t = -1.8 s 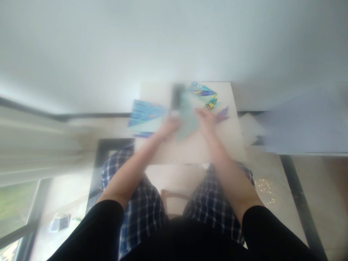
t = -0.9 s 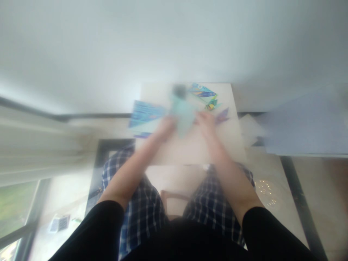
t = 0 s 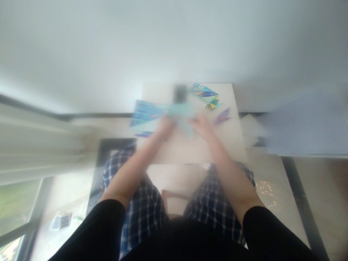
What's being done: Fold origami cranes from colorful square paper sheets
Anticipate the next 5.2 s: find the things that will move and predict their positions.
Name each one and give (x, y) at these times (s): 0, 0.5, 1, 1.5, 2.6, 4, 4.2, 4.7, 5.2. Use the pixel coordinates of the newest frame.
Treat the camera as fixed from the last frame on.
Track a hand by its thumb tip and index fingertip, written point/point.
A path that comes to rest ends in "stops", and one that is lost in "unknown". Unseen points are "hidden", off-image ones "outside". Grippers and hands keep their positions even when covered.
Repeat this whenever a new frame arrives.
mint green origami paper: (183, 116) (184, 114) (190, 112) (184, 112) (181, 105) (182, 115) (182, 116) stops
left hand: (181, 116)/(176, 120) (172, 108)/(172, 107) (151, 98)/(158, 95) (184, 123)/(182, 124) (178, 118)/(174, 123) (176, 112)/(175, 113) (174, 112)/(174, 112) (175, 110)/(175, 106) (179, 109)/(179, 108)
right hand: (186, 117)/(189, 122) (189, 119)/(195, 124) (194, 117)/(200, 122) (191, 116)/(193, 119) (190, 122)/(191, 122) (192, 119)/(191, 124) (197, 118)/(191, 107) (187, 123)/(187, 123) (190, 118)/(188, 118)

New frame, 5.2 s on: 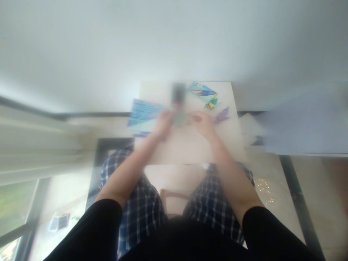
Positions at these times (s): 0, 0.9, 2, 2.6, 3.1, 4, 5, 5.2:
left hand: (178, 108)/(178, 107) (174, 109)/(176, 109) (172, 109)/(175, 109) (168, 107)/(173, 108) (169, 110)/(172, 109) (179, 115)/(179, 116) (186, 126)/(184, 121) (187, 128)/(183, 124)
right hand: (188, 118)/(187, 117) (188, 119)/(187, 117) (179, 122)/(180, 117) (178, 125)/(179, 119) (185, 121)/(184, 117) (188, 117)/(186, 113) (191, 113)/(189, 109) (192, 113)/(190, 108)

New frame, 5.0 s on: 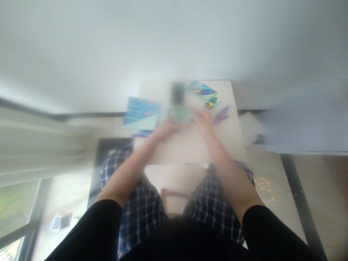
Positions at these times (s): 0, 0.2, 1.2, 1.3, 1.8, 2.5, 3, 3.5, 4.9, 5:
mint green origami paper: (182, 115) (182, 115) (184, 112) (184, 113) (183, 112) (183, 114) (183, 116) (184, 117) (179, 126) (179, 126)
left hand: (186, 126)/(184, 120) (186, 127)/(183, 123) (185, 127)/(182, 126) (186, 126)/(182, 126) (183, 126)/(179, 127) (186, 127)/(182, 124) (186, 129)/(183, 124) (188, 127)/(187, 121) (178, 110)/(177, 115) (178, 111)/(178, 115)
right hand: (191, 113)/(189, 108) (192, 112)/(190, 107) (194, 109)/(192, 106) (195, 109)/(192, 106) (192, 110)/(189, 110) (192, 110)/(190, 111) (193, 109)/(191, 110) (192, 110)/(191, 113) (184, 115)/(183, 117) (184, 116)/(183, 118)

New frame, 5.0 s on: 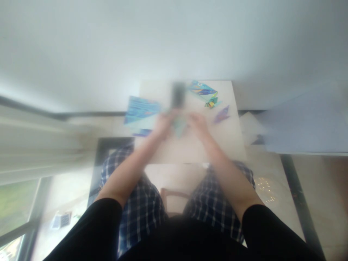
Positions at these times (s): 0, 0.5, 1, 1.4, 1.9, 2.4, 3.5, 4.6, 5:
mint green origami paper: (179, 125) (181, 126) (184, 127) (184, 127) (183, 129) (183, 128) (183, 116) (184, 110) (184, 107)
left hand: (179, 111)/(178, 115) (180, 117)/(181, 114) (181, 118)/(182, 113) (176, 110)/(181, 111) (179, 117)/(179, 117) (175, 117)/(177, 120) (174, 110)/(173, 109) (175, 120)/(174, 105) (174, 117)/(173, 103)
right hand: (184, 115)/(183, 117) (185, 114)/(184, 117) (185, 116)/(184, 117) (184, 116)/(183, 117) (182, 118)/(181, 119) (184, 120)/(181, 120) (189, 113)/(187, 116) (192, 114)/(192, 118) (198, 108)/(193, 105)

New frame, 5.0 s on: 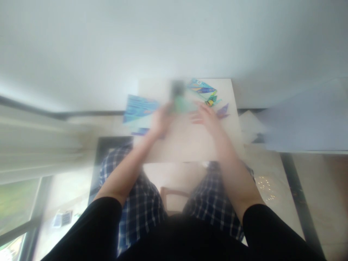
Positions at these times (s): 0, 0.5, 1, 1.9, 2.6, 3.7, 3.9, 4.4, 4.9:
mint green origami paper: (183, 106) (184, 106) (186, 108) (187, 109) (184, 112) (173, 117) (174, 117) (177, 115) (184, 120)
left hand: (173, 116)/(172, 102) (175, 116)/(173, 103) (178, 113)/(176, 108) (179, 117)/(178, 108) (178, 122)/(180, 109) (173, 114)/(175, 110) (175, 116)/(177, 109) (179, 117)/(178, 105) (182, 122)/(180, 112)
right hand: (197, 107)/(193, 104) (197, 108)/(193, 103) (194, 107)/(193, 104) (195, 112)/(192, 103) (187, 117)/(185, 107) (178, 129)/(176, 111) (180, 129)/(178, 111) (186, 121)/(178, 113) (189, 113)/(189, 113)

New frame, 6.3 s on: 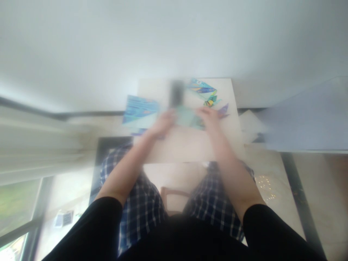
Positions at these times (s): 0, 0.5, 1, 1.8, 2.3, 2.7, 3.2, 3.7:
mint green origami paper: (187, 117) (188, 118) (187, 117) (181, 127) (181, 129) (182, 128) (183, 121) (186, 112)
right hand: (194, 109)/(195, 112) (194, 109)/(193, 113) (195, 107)/(194, 112) (183, 119)/(192, 127) (185, 120)/(187, 127) (187, 120)/(187, 126) (189, 114)/(194, 123) (189, 112)/(194, 119)

